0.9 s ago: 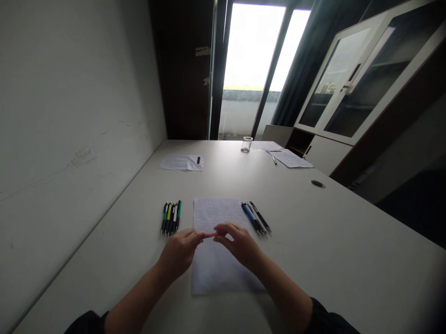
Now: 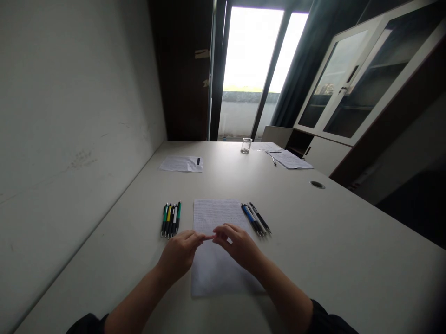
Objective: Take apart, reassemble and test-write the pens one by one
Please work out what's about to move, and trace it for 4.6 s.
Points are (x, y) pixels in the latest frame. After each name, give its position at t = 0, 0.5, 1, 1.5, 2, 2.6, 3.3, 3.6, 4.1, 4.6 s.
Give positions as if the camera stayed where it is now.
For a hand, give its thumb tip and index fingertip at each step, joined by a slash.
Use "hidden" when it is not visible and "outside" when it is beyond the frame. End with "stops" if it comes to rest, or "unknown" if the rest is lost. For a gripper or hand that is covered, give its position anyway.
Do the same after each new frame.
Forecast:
pink pen: (210, 238) (210, 238) (211, 239) (212, 240) (212, 240) (210, 242) (230, 227) stops
left hand: (200, 241)/(209, 239) (201, 242)/(209, 240) (202, 243)/(211, 241) (204, 243)/(214, 240) (205, 245)/(214, 239) (204, 240)/(200, 232) (196, 230)/(194, 228) stops
right hand: (215, 238)/(215, 237) (215, 238)/(216, 239) (217, 237)/(217, 243) (218, 238)/(225, 249) (215, 241)/(217, 245) (212, 246)/(213, 245) (230, 226)/(235, 204) (232, 224)/(237, 204) stops

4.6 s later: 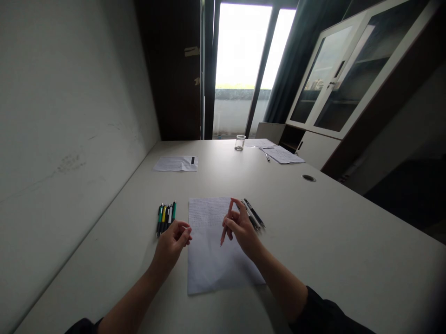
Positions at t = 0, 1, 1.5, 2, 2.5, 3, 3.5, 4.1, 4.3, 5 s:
pink pen: (226, 223) (235, 224) (222, 215) (213, 218) (212, 218) (213, 218) (213, 218) (216, 215) (223, 210) (248, 210)
left hand: (191, 230)/(190, 230) (192, 235)/(195, 235) (196, 245)/(202, 241) stops
right hand: (226, 219)/(232, 200) (224, 219)/(230, 223) (209, 214)/(207, 222) (204, 217)/(203, 227) (204, 216)/(203, 227) (204, 217)/(204, 227) (204, 216)/(204, 227) (207, 213)/(206, 225) (215, 208)/(216, 220) (244, 208)/(248, 193)

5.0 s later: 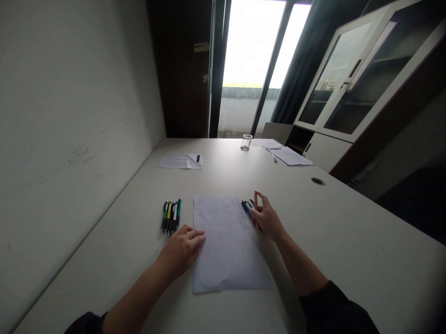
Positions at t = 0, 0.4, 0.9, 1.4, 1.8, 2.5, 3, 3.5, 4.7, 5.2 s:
green pen with black grip: (164, 216) (164, 216) (164, 216) (164, 216) (164, 216) (164, 216) (164, 216) (165, 211) (150, 219) (170, 213)
left hand: (200, 245)/(209, 238) (201, 245)/(209, 239) (201, 245)/(209, 238) (201, 245)/(209, 238) (201, 245)/(209, 239) (200, 246)/(209, 241) (200, 245)/(209, 241) (171, 217)/(172, 218) (153, 216)/(150, 208) (171, 213)/(159, 193)
right hand: (251, 209)/(255, 193) (252, 209)/(254, 194) (252, 209)/(253, 194) (251, 209)/(251, 195) (250, 208)/(250, 193) (250, 206)/(249, 200) (252, 202)/(251, 202) (257, 200)/(256, 205) (255, 202)/(253, 205) (241, 209)/(239, 213)

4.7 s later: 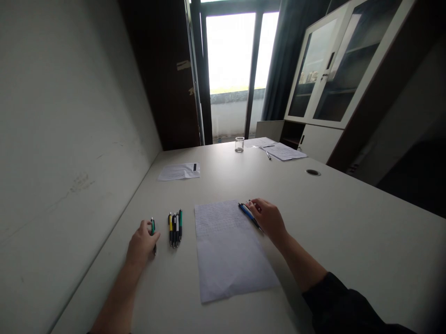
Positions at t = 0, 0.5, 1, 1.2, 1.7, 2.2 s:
green pen with black grip: (153, 235) (171, 226) (189, 231) (191, 232) (193, 232) (207, 241)
left hand: (156, 231)/(152, 224) (171, 226)/(159, 208) (189, 232)/(178, 214) (191, 232)/(178, 215) (193, 234)/(178, 220) (202, 245)/(204, 241)
right hand: (251, 203)/(250, 207) (238, 212)/(237, 216) (211, 246)/(208, 245) (207, 252)/(205, 251) (210, 247)/(210, 255) (222, 240)/(222, 249)

